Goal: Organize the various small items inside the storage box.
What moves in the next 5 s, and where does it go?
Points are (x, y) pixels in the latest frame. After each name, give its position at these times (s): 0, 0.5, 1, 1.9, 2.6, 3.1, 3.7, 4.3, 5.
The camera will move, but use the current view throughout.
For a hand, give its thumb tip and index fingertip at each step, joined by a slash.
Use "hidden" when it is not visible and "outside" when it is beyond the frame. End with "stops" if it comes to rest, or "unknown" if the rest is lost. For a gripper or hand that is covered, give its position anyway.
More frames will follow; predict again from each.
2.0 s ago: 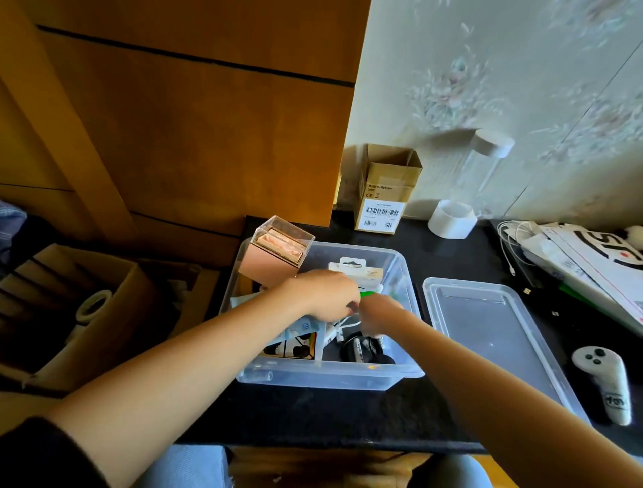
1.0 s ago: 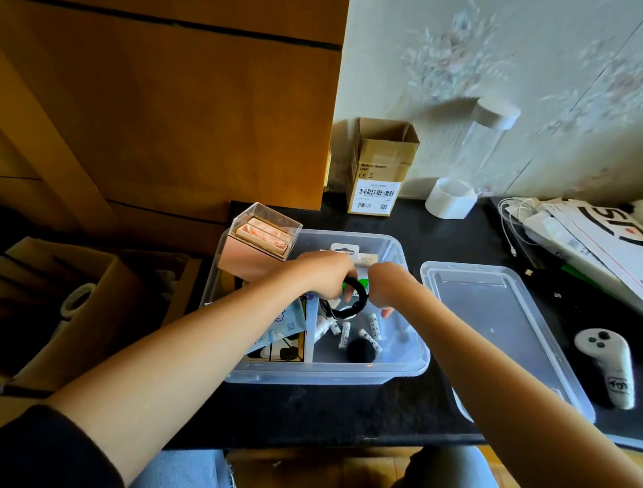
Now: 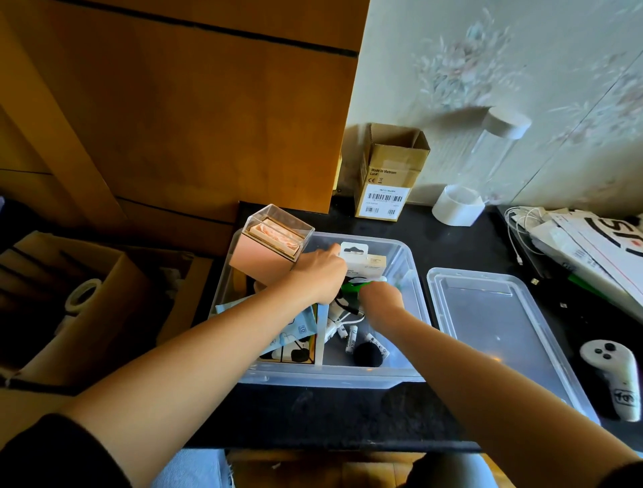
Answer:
coiled black cable: (344, 300) (345, 301) (346, 299) (345, 293) (344, 289) (345, 290) (345, 291) (346, 284) (345, 292)
white charger with cable: (337, 315) (337, 315) (337, 315) (337, 315) (337, 315) (337, 315) (337, 315) (342, 304) (355, 346)
left hand: (322, 280)/(336, 257) (322, 286)/(335, 262) (327, 285)/(339, 266) (325, 282)/(336, 263) (324, 280)/(336, 266) (326, 282)/(338, 267) (324, 280)/(338, 266) (324, 278)/(338, 271) (323, 279)/(334, 264)
right hand: (378, 303)/(370, 298) (377, 331)/(377, 320) (377, 313)/(372, 307) (355, 340)/(362, 339) (383, 306)/(374, 301) (338, 331)/(350, 333) (382, 309)/(374, 304) (331, 320)/(347, 301) (366, 322)/(358, 319)

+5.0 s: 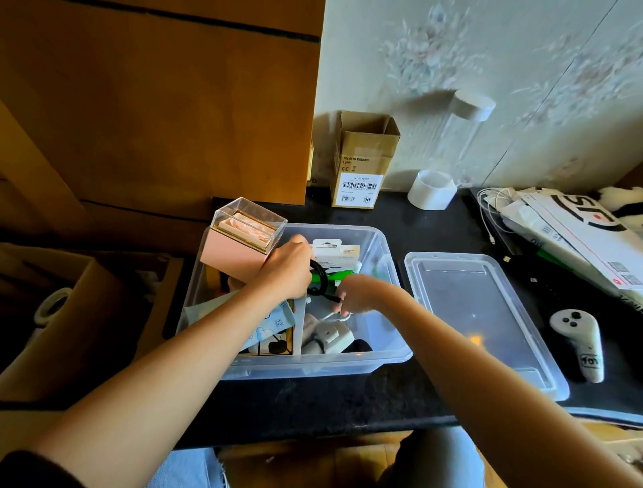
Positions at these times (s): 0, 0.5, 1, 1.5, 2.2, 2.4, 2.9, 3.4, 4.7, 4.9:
coiled black cable: (320, 281) (319, 290) (318, 299) stops
left hand: (299, 269)/(310, 255) (297, 270)/(310, 266) (302, 276)/(302, 284) (297, 273)/(306, 263) (295, 264)/(312, 245) (295, 263)/(312, 244) (297, 265)/(310, 247) (296, 266)/(313, 251) (299, 263)/(312, 248) (299, 258)/(319, 249)
right hand: (345, 309)/(338, 307) (306, 297)/(306, 285) (360, 297)/(357, 287) (360, 298)/(352, 295) (307, 275)/(304, 268) (305, 270)/(304, 267) (305, 276)/(309, 281) (338, 292)/(353, 293) (360, 296)/(356, 297) (345, 292)/(342, 301)

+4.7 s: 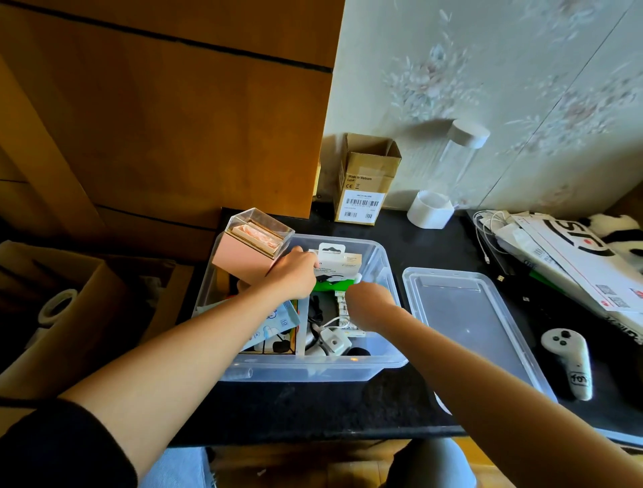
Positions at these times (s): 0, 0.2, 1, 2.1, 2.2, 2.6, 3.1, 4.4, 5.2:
pink box with clear lid: (251, 246) (251, 246) (263, 238) (357, 309) (356, 321) (350, 337) stops
light blue cartoon packet: (273, 322) (273, 322) (273, 322) (247, 329) (249, 328) (252, 307) (328, 268) (350, 267) (379, 247)
panda puzzle cube: (273, 343) (273, 343) (273, 343) (273, 343) (273, 343) (273, 343) (273, 343) (275, 327) (318, 305)
left hand: (304, 272)/(317, 259) (304, 267)/(323, 259) (273, 264)/(261, 221) (279, 322)/(272, 276) (278, 324)/(269, 294) (278, 290)/(264, 280) (299, 262)/(291, 247) (317, 327)/(329, 284) (346, 277)/(327, 238)
right hand: (360, 306)/(356, 307) (346, 301)/(343, 310) (282, 323)/(301, 284) (336, 281)/(362, 273) (329, 295)/(360, 281) (347, 303)/(363, 309) (324, 261)/(325, 261) (361, 255)/(362, 250) (392, 242)/(393, 243)

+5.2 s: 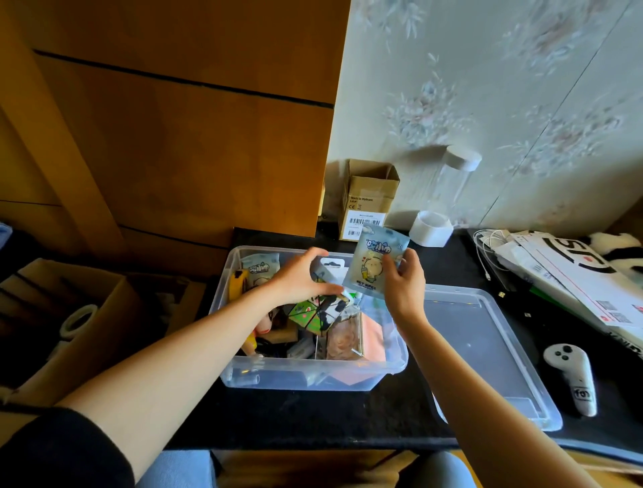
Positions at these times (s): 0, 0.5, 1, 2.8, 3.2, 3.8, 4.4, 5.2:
pink box with clear lid: (353, 343) (353, 343) (353, 343) (353, 343) (353, 343) (352, 335) (310, 252) (278, 259)
light blue cartoon packet: (376, 261) (330, 277) (299, 317) hidden (285, 368) stops
panda puzzle cube: (318, 311) (296, 314) stops
doll with red shirt and yellow shorts: (256, 330) (244, 321) (249, 317) (257, 304) (251, 316) stops
left hand: (345, 288)/(329, 253) (263, 295)/(255, 274) (242, 327)/(269, 273) (239, 278)/(263, 275) (257, 271)/(262, 261) (345, 356)/(353, 306) (312, 276)/(288, 231) (275, 245)/(262, 236)
right hand: (388, 255)/(389, 256) (337, 260)/(334, 257) (299, 301)/(298, 291) unknown

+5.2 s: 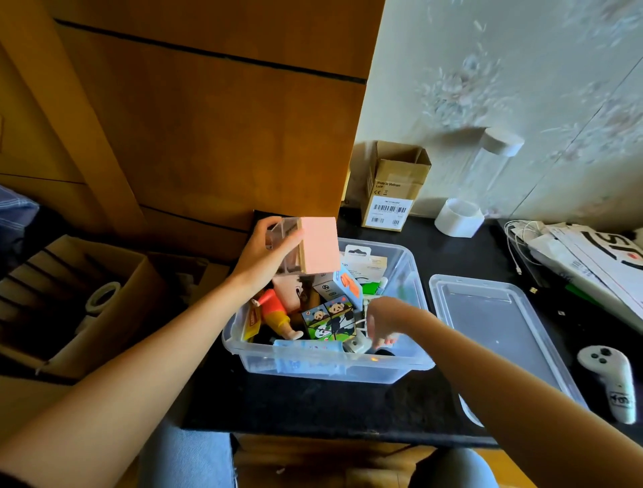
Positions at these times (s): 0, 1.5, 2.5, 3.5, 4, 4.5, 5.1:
pink box with clear lid: (304, 246) (315, 271) (296, 244) (307, 250) stops
panda puzzle cube: (330, 320) (321, 226) (277, 204) (286, 213) (290, 215) stops
left hand: (302, 232)/(288, 221) (319, 225)/(317, 223) (274, 213)/(294, 223) (289, 220)/(290, 232) (288, 221)/(297, 233) (287, 223)/(293, 238) (288, 225)/(294, 237)
right hand: (372, 346)/(371, 327) (340, 223)/(342, 262) (288, 342)/(288, 340) (287, 340)/(292, 340) (376, 320)/(378, 318) (385, 336)/(383, 328) (381, 350)/(375, 329)

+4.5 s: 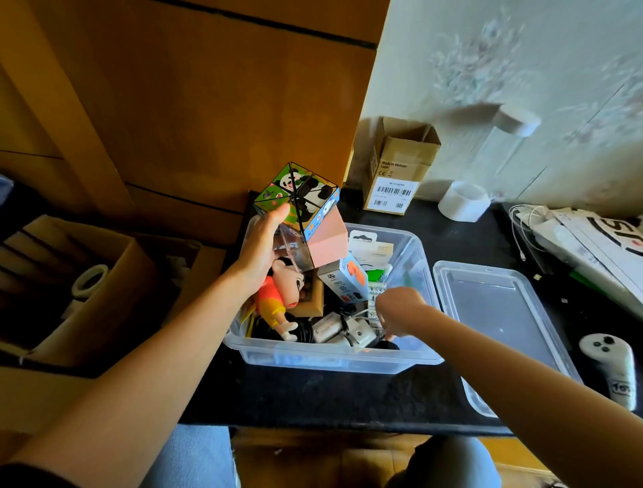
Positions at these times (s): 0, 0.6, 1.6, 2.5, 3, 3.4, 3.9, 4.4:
left hand: (290, 207)/(294, 222) (290, 209)/(295, 221) (295, 208)/(302, 215) (302, 219)/(310, 211) (301, 217)/(308, 214) stops
right hand: (390, 326)/(387, 317) (385, 340)/(379, 317) (296, 332)/(296, 333) (289, 334)/(286, 334) (283, 330)/(282, 321) (379, 329)/(379, 313) (399, 337)/(388, 331) (385, 337)/(379, 326)

